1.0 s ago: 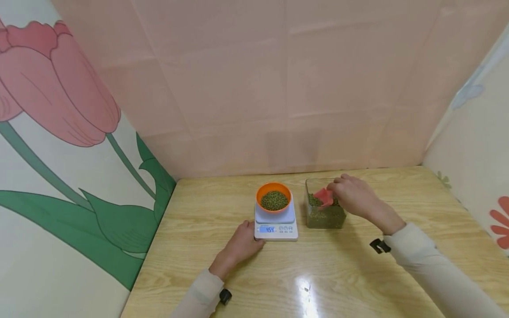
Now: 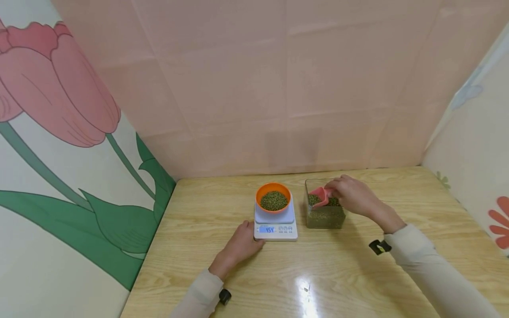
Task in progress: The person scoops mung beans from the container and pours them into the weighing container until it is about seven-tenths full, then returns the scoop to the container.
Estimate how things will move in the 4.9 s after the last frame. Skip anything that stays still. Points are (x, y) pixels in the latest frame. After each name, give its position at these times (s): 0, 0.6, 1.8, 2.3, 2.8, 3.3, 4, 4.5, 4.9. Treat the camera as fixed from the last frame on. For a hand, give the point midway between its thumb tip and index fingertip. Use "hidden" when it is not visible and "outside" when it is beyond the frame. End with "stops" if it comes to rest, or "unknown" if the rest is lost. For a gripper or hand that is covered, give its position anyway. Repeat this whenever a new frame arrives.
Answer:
pink plastic scoop: (320, 196) (322, 194) (327, 190) (330, 188) (331, 188) (330, 187) (322, 182) (306, 181) (299, 182)
right hand: (337, 192) (341, 189) (347, 188) (351, 185) (352, 186) (352, 185) (343, 182) (328, 180) (320, 180)

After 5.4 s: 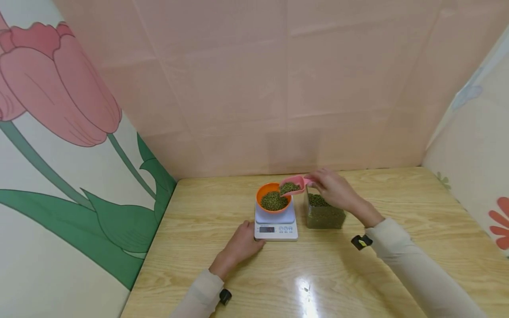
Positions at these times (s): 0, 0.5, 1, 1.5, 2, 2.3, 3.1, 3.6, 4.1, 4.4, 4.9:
pink plastic scoop: (296, 185) (294, 187) (293, 187) (292, 187) (294, 187) (293, 187) (293, 188) (294, 188) (298, 187) (303, 186) (313, 184)
right hand: (316, 181) (314, 183) (314, 184) (313, 184) (315, 183) (313, 184) (313, 184) (316, 184) (322, 183) (327, 182) (336, 181)

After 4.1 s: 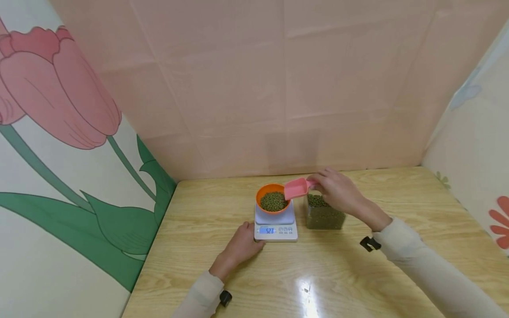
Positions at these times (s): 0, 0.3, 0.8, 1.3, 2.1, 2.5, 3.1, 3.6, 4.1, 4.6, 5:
pink plastic scoop: (297, 188) (302, 186) (312, 185) (319, 184) (330, 190) (328, 193) (324, 195) (319, 195) stops
right hand: (321, 184) (326, 182) (335, 182) (343, 181) (353, 187) (349, 190) (344, 191) (340, 191) (337, 191) stops

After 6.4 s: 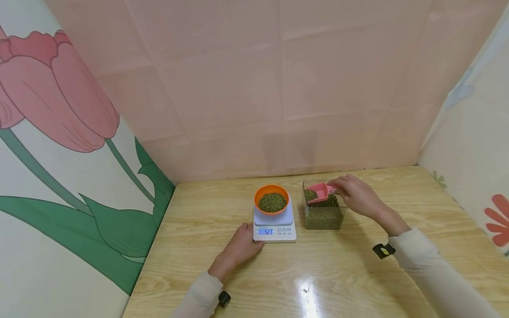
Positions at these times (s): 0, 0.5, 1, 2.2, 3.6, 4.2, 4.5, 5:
pink plastic scoop: (320, 192) (322, 191) (325, 188) (327, 184) (297, 185) (294, 187) stops
right hand: (340, 188) (343, 187) (346, 185) (348, 182) (318, 181) (315, 183) stops

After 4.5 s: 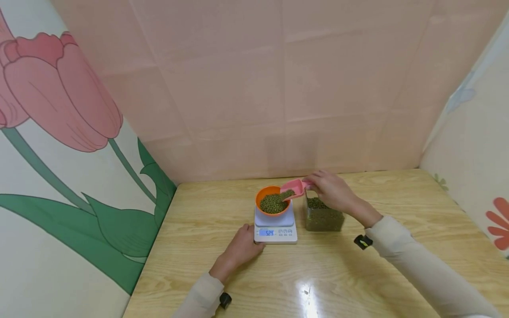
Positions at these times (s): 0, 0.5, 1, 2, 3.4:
pink plastic scoop: (294, 189) (293, 189) (293, 190) (310, 185) (324, 199)
right hand: (315, 185) (314, 185) (315, 185) (333, 182) (344, 195)

